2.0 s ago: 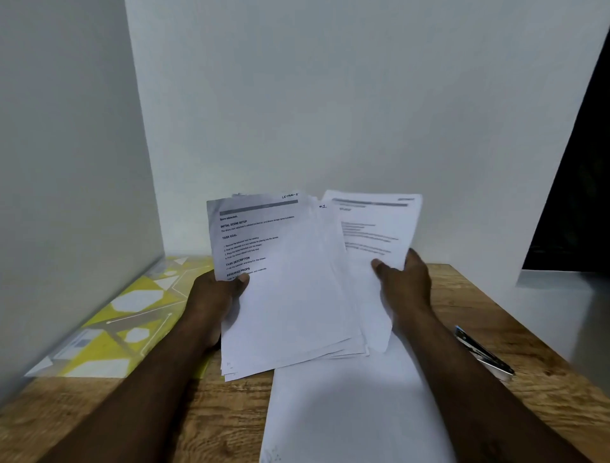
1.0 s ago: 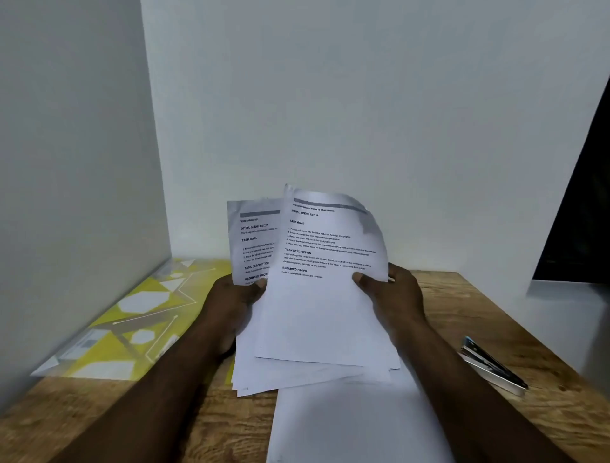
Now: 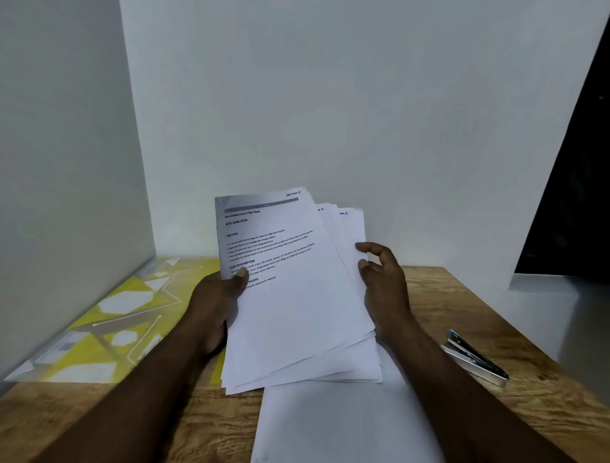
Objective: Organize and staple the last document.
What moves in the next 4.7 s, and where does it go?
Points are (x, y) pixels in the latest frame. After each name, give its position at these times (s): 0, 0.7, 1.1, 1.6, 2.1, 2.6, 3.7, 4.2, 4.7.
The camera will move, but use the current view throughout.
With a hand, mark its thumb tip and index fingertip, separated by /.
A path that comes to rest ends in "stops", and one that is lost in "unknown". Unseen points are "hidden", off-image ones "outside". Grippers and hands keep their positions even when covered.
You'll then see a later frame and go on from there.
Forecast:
left hand: (249, 272)/(252, 271) (247, 275)/(251, 269) (247, 275)/(251, 268) (247, 274)/(251, 268) (243, 273)/(248, 268) (237, 272)/(240, 271) (245, 276)/(245, 268) (241, 276)/(240, 263) (237, 276)/(240, 264)
right hand: (363, 266)/(358, 249) (360, 254)/(361, 253) (361, 257)/(365, 252) (361, 253)/(353, 253) (347, 270)/(345, 259) (353, 266)/(352, 255) (351, 264)/(351, 257) (354, 269)/(352, 261) (355, 270)/(353, 260)

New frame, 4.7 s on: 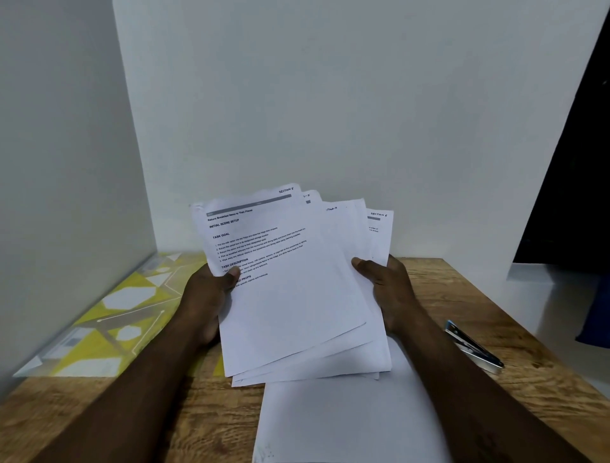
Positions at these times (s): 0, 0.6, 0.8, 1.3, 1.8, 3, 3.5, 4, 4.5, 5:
sheaf of printed pages: (298, 284) (300, 288) (301, 290) (304, 292) (299, 288) (292, 290) (280, 287) (269, 286) (281, 295) (290, 288)
printed white sheet: (280, 275) (282, 280) (283, 281) (289, 284) (284, 281) (284, 284) (274, 286) (264, 282) (237, 289) (234, 256)
printed white sheet: hidden hidden hidden hidden (371, 269) (369, 280) (398, 212) (392, 233) (316, 285) (305, 297)
left hand: (237, 272)/(240, 260) (239, 275)/(241, 259) (241, 276)/(242, 258) (249, 280)/(252, 260) (243, 281)/(242, 259) (243, 284)/(243, 265) (230, 278)/(227, 264) (218, 276)/(214, 263) (253, 284)/(254, 265) (248, 275)/(253, 268)
right hand: (354, 265)/(352, 255) (353, 266)/(351, 253) (353, 266)/(351, 253) (350, 260)/(352, 248) (362, 243)/(358, 242) (373, 245)/(369, 244) (414, 230)/(414, 223) (419, 234)/(420, 237) (348, 258)/(347, 251) (331, 268)/(342, 262)

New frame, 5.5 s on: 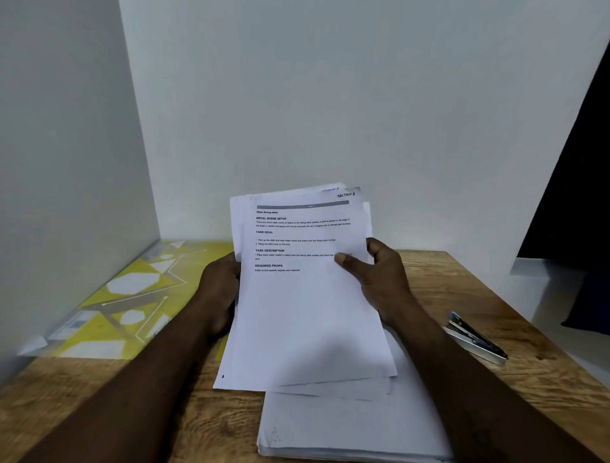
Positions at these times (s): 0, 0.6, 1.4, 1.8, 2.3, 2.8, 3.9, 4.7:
sheaf of printed pages: (303, 288) (301, 287) (299, 281) (300, 283) (286, 278) (278, 284) (294, 285) (302, 284)
printed white sheet: (310, 284) (301, 278) (297, 272) (298, 278) (283, 274) (276, 280) hidden hidden
printed white sheet: hidden hidden hidden (357, 266) (353, 275) (409, 208) (306, 277) (301, 275)
left hand: (252, 271)/(268, 263) (259, 262)/(264, 248) (258, 260)/(263, 249) (257, 262)/(262, 253) (244, 258)/(246, 251) (227, 261)/(230, 260) (248, 274)/(250, 275) (256, 254)/(261, 254)
right hand: (337, 257)/(342, 246) (353, 239)/(354, 240) (357, 237)/(361, 244) (355, 240)/(361, 246) (358, 251)/(364, 254) (446, 228)/(451, 232) (343, 250)/(359, 267) (343, 246)/(354, 250)

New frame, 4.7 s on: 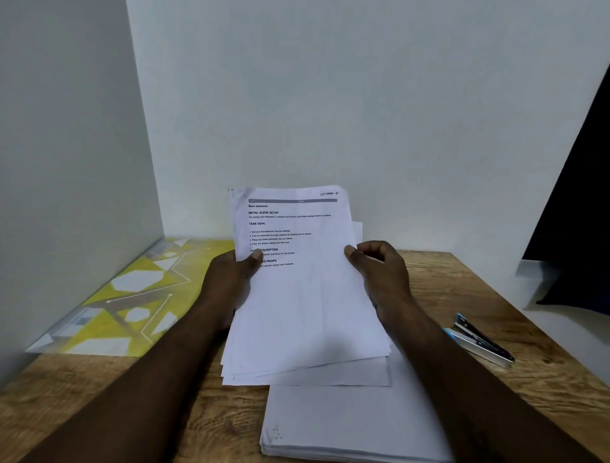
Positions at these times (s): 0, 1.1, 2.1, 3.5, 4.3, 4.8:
sheaf of printed pages: (305, 284) (304, 275) (301, 272) (299, 271) (305, 269) (306, 268)
printed white sheet: (305, 275) (290, 270) (290, 268) (283, 265) stops
left hand: (260, 254)/(264, 254) (247, 259)/(251, 256) (244, 259)/(247, 251) stops
right hand: (347, 247)/(358, 251) (360, 244)/(378, 224) (357, 236)/(371, 235) (364, 239)/(371, 225) (361, 234)/(375, 248) (370, 232)/(376, 246)

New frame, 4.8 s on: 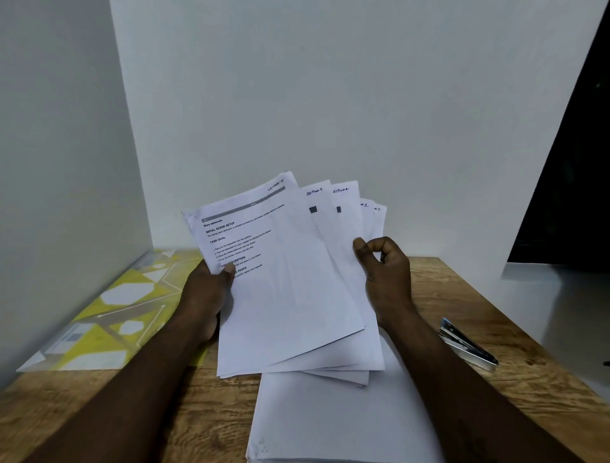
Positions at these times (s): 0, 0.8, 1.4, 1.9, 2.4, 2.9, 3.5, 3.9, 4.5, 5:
sheaf of printed pages: (295, 277) (295, 277) (294, 279) (295, 280) (294, 282) (294, 286) (278, 288) (251, 303) (285, 299) (295, 302)
printed white sheet: (274, 271) (278, 272) (278, 273) (280, 275) (279, 276) (285, 279) (273, 284) (251, 301) hidden hidden
printed white sheet: hidden hidden hidden hidden hidden hidden (370, 258) (355, 216) (312, 294) (308, 299)
left hand: (232, 267)/(235, 258) (232, 267)/(235, 254) (233, 266)/(234, 254) (234, 266)/(235, 254) (232, 268)/(232, 252) (239, 268)/(238, 253) (231, 272)/(230, 260) (220, 273)/(207, 257) (262, 270)/(263, 253) (229, 241)/(249, 252)
right hand: (357, 241)/(363, 255) (352, 247)/(360, 244) (348, 247)/(358, 242) (347, 247)/(358, 248) (357, 246)/(375, 237) (345, 253)/(353, 246) (378, 240)/(392, 234) (396, 223)/(415, 201) (335, 259)/(374, 231) (331, 260)/(367, 238)

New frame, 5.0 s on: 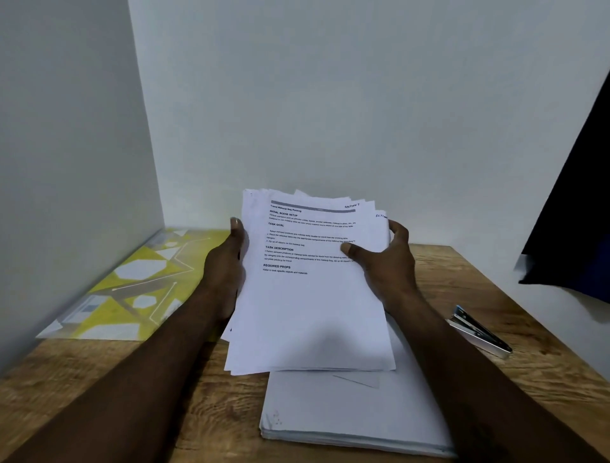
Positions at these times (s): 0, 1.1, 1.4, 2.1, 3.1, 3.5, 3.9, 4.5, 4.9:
sheaf of printed pages: (307, 283) (300, 261) (301, 263) (298, 259) (301, 264) stops
printed white sheet: (319, 281) (296, 257) (298, 258) (291, 252) (290, 259) (290, 254) (292, 251) (293, 255) (294, 257)
left hand: (243, 220)/(262, 232) (257, 250)/(258, 232) (257, 250)/(259, 234) (253, 246)/(251, 228) (253, 250)/(252, 239) stops
right hand: (344, 242)/(382, 221) (359, 224)/(360, 222) (359, 233)/(362, 220) (358, 227)/(352, 227) (352, 238)/(349, 237) (356, 234)/(353, 234) (361, 229)/(359, 218) (353, 231)/(381, 252) (359, 229)/(375, 250)

